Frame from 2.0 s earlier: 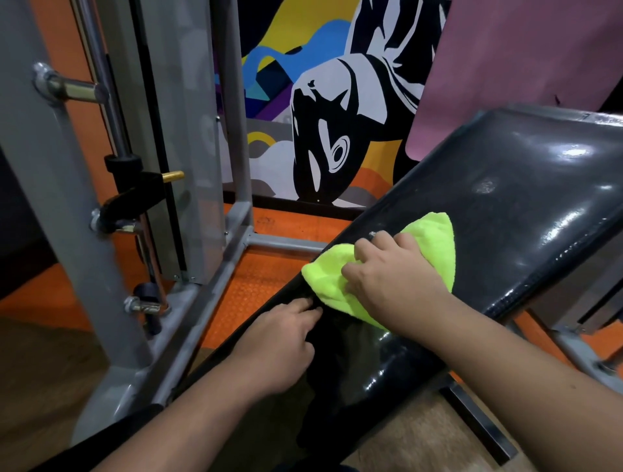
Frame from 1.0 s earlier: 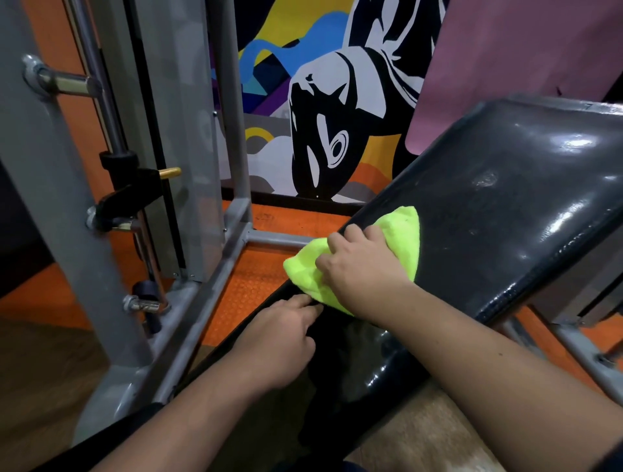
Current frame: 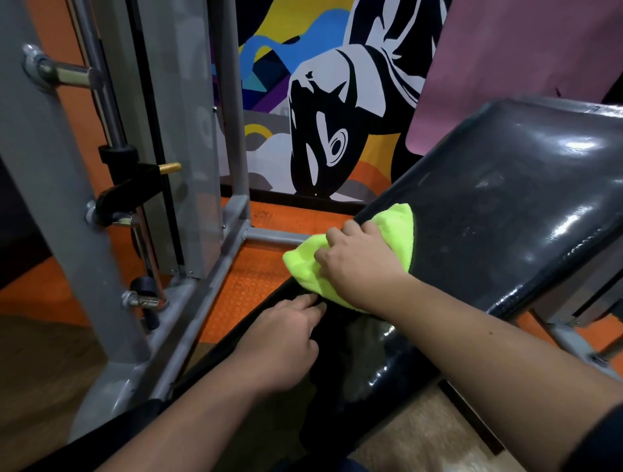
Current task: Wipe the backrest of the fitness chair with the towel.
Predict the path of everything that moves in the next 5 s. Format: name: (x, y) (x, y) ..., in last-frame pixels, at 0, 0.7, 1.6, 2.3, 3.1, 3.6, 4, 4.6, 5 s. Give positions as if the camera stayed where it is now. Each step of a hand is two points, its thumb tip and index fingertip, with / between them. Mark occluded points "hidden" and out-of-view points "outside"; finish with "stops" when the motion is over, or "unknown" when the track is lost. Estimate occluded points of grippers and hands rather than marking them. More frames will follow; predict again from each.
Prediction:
neon green towel: (352, 255) (348, 238) (338, 235) (329, 246) (334, 251) (348, 259) (345, 272) (348, 290) (365, 285)
left hand: (306, 334)/(326, 292) (305, 334)/(326, 290) (303, 335)/(326, 290) (303, 334)/(324, 289) (282, 330)/(300, 297) (288, 343)/(305, 308) (285, 349)/(307, 313) (287, 356)/(308, 316) (284, 355)/(305, 311)
right hand: (323, 263)/(323, 255) (315, 245)/(315, 236) (308, 241)/(306, 233) (301, 256)/(303, 245) (303, 259)/(304, 252) (315, 266)/(314, 257) (314, 284)/(313, 275) (331, 316)/(328, 307) (352, 310)/(350, 303)

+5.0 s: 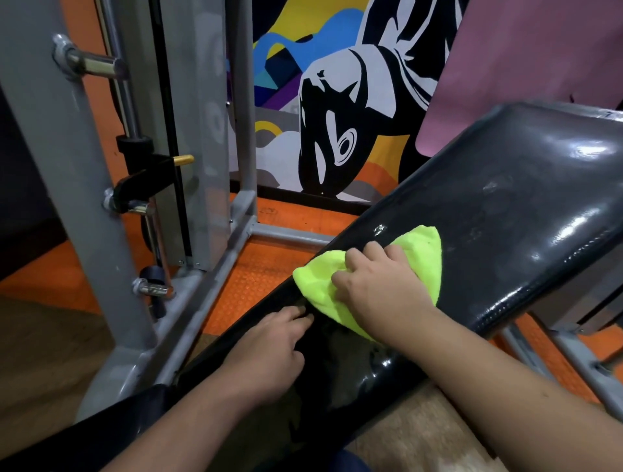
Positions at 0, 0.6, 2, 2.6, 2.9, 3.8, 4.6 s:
neon green towel: (372, 280) (379, 293) (384, 335) (392, 333) (382, 337) (366, 336) (349, 341)
left hand: (290, 345)/(312, 304) (288, 347)/(312, 310) (288, 334)/(303, 293) (322, 378)/(323, 325) (297, 404)/(295, 357) (277, 388)/(296, 356) (275, 401)/(293, 376)
right hand: (359, 304)/(357, 297) (365, 314)/(363, 309) (367, 359)/(360, 347) (370, 352)/(369, 348) (341, 354)/(363, 349) (331, 354)/(348, 351) (315, 359)/(331, 352)

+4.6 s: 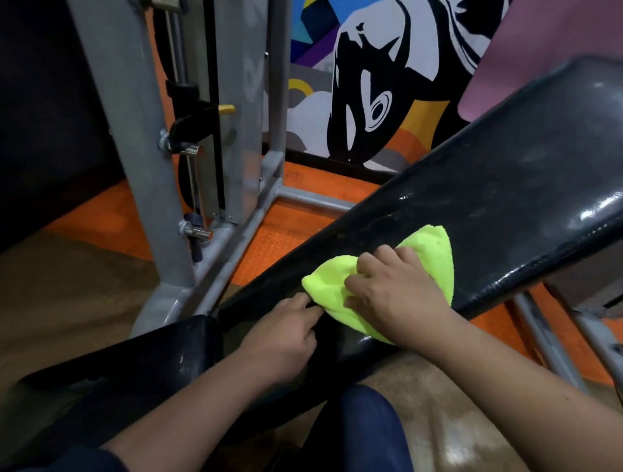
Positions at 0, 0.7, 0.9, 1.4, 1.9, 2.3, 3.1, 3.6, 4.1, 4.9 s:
neon green towel: (382, 282) (374, 259) (378, 260) (380, 259) (372, 248) (370, 244) (355, 240) (351, 224) (349, 223) (325, 240)
left hand: (310, 328)/(325, 311) (310, 324)/(325, 291) stops
right hand: (349, 296)/(364, 291) (340, 271)/(356, 268) (341, 269)/(357, 265) (346, 271)/(359, 263) (335, 259)/(348, 253) (332, 253)/(341, 243) (318, 251)/(328, 240) (313, 234)/(324, 224) (315, 229)/(323, 221) (299, 247)/(301, 239)

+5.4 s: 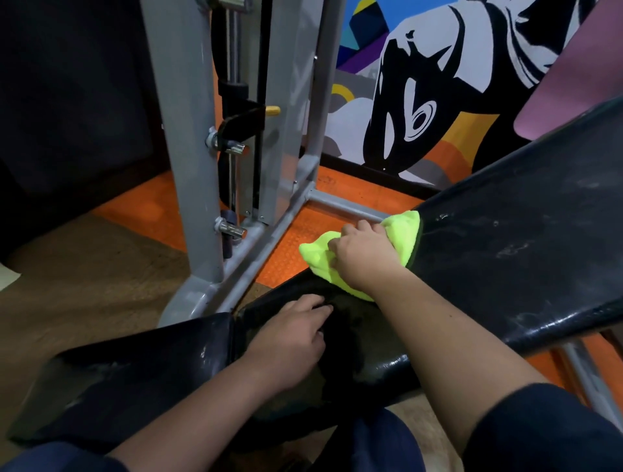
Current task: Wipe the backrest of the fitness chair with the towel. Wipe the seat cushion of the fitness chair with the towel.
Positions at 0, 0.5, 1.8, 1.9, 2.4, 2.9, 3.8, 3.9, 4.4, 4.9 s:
neon green towel: (363, 254) (360, 264) (367, 296) (368, 290) (369, 292) (371, 302) (381, 317) (381, 310) (382, 340) (372, 361)
left hand: (318, 328)/(333, 299) (309, 345)/(324, 312) (306, 350)/(329, 328) (307, 352)/(327, 318) (307, 351)/(328, 319) (307, 351)/(330, 328) (301, 353)/(319, 342) (301, 344)/(321, 321) (348, 336)/(358, 307) (396, 377)/(380, 331)
right hand: (334, 255)/(333, 247) (334, 266)/(331, 260) (341, 308)/(339, 298) (341, 300)/(338, 288) (343, 300)/(342, 293) (351, 322)/(353, 316) (370, 342)/(368, 334) (364, 336)/(362, 326) (358, 338)/(358, 333) (391, 292)/(393, 294)

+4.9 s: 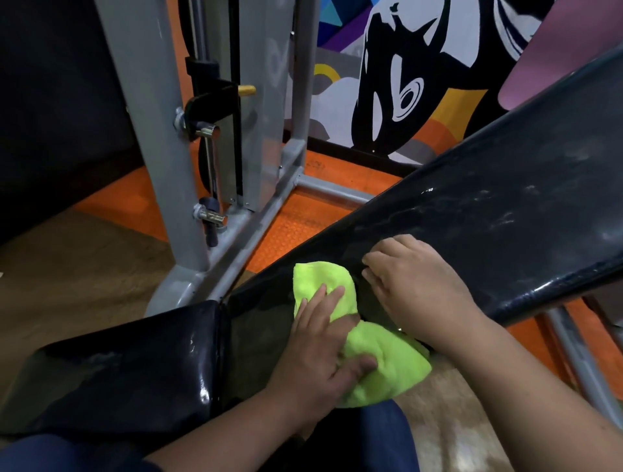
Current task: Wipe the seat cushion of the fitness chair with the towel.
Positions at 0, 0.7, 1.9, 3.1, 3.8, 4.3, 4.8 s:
neon green towel: (349, 338) (323, 325) (320, 308) (319, 281) (303, 271) (301, 279) (294, 284)
left hand: (372, 352)/(357, 309) (340, 309)/(317, 271) (330, 301)/(324, 257) (334, 267)/(322, 235) (315, 252)/(306, 229) (314, 264)/(308, 236) (305, 265)/(296, 240)
right hand: (366, 269)/(370, 272) (355, 285)/(360, 260) (353, 289)/(363, 261) (359, 288)/(364, 261) (364, 288)/(363, 259) (366, 289)/(364, 262) (363, 293)/(364, 263)

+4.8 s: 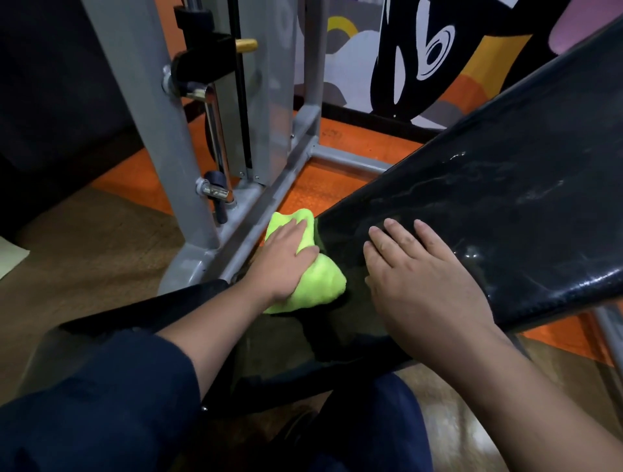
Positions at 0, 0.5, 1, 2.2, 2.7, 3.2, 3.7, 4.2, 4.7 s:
neon green towel: (302, 264) (295, 273) (296, 290) (295, 318) (295, 330) (302, 339) (298, 351) (307, 361) (296, 354)
left hand: (313, 244)/(304, 216) (306, 253)/(296, 223) (309, 273)/(300, 238) (312, 304)/(301, 261) (311, 316)/(305, 269) (320, 328)/(312, 275) (317, 342)/(308, 286) (323, 354)/(313, 297) (310, 341)/(297, 290)
right hand: (378, 277)/(379, 243) (376, 278)/(377, 244) (378, 277)/(377, 245) (375, 277)/(376, 247) (377, 281)/(377, 251) (376, 283)/(375, 253) (332, 282)/(326, 251) (330, 277)/(322, 246) (331, 275)/(321, 245)

